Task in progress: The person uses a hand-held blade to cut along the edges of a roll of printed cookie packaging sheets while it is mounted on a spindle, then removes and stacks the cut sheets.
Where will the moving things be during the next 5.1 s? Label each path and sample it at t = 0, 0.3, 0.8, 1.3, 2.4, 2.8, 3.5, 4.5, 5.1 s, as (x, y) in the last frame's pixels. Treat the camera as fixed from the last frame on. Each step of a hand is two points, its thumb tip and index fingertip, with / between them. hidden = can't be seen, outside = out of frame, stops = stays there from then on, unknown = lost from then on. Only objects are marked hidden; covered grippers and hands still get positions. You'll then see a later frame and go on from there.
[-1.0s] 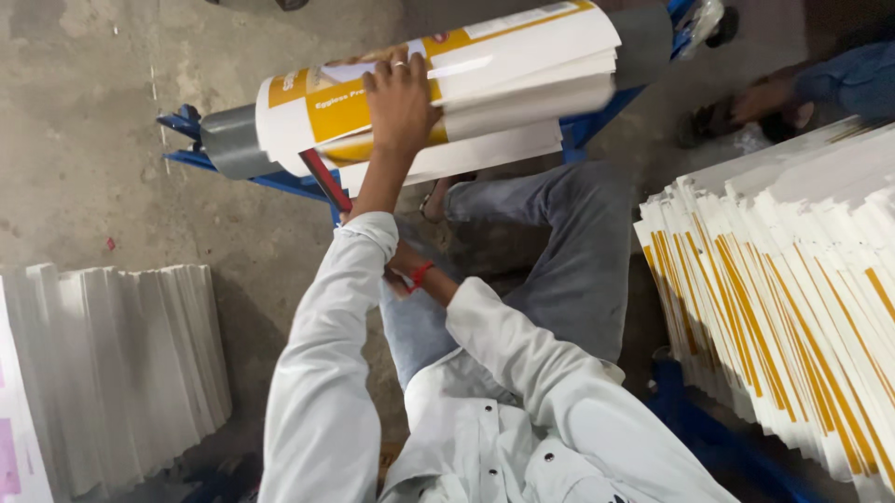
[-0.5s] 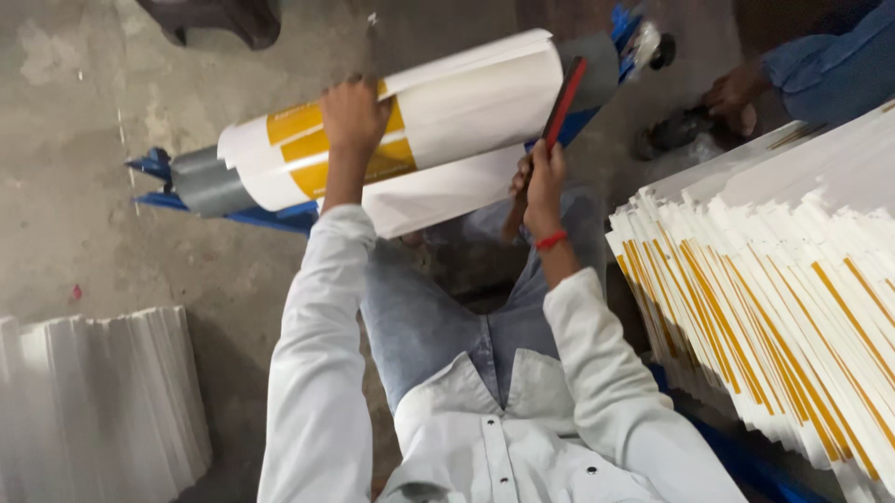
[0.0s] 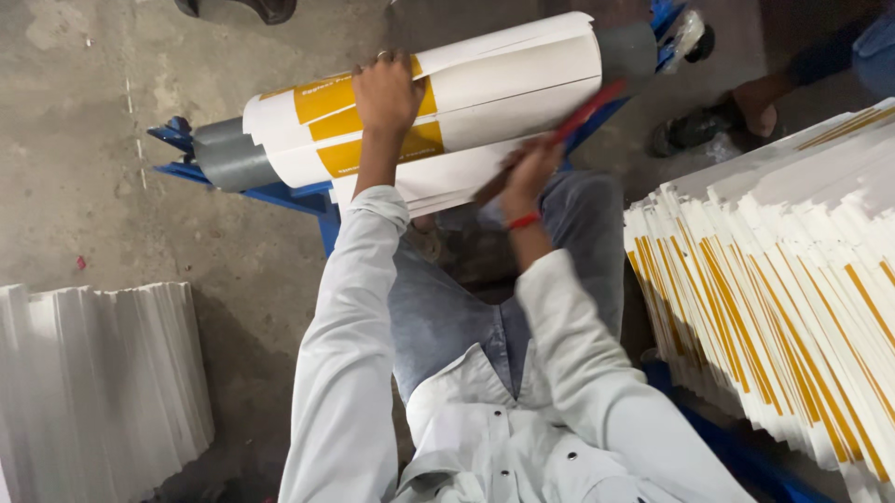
red blade with wooden handle: (555, 137) (541, 143) (512, 156) (582, 140) (572, 108) (390, 219) (555, 126) (488, 154) (533, 131)
left hand: (418, 83)/(400, 65) (426, 102)/(409, 63) (415, 96)/(403, 51) (405, 67)/(396, 63) (413, 97)/(401, 56) (417, 102)/(416, 69) (404, 106)/(387, 61) (402, 92)/(391, 58) (402, 104)/(393, 65)
right hand: (538, 134)/(523, 145) (395, 193)/(396, 182) (516, 144)/(508, 163) (564, 143)/(556, 159) (561, 101)/(554, 113) (395, 182)/(390, 181) (538, 124)/(526, 132) (488, 153)/(481, 170) (531, 134)/(515, 147)

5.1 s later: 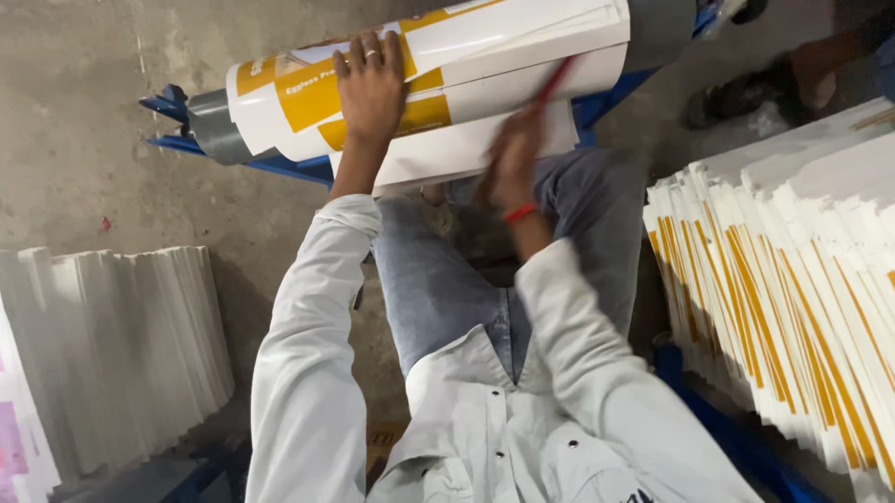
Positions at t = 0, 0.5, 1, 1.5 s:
red blade with wooden handle: (533, 112) (491, 141) (594, 92) (507, 156)
left hand: (399, 81)/(388, 40) (412, 79)/(386, 24) (393, 82)/(375, 34) (408, 107)/(388, 59)
right hand: (530, 115)/(514, 129) (492, 135)/(487, 153) (575, 98)/(560, 112) (507, 138)/(500, 158)

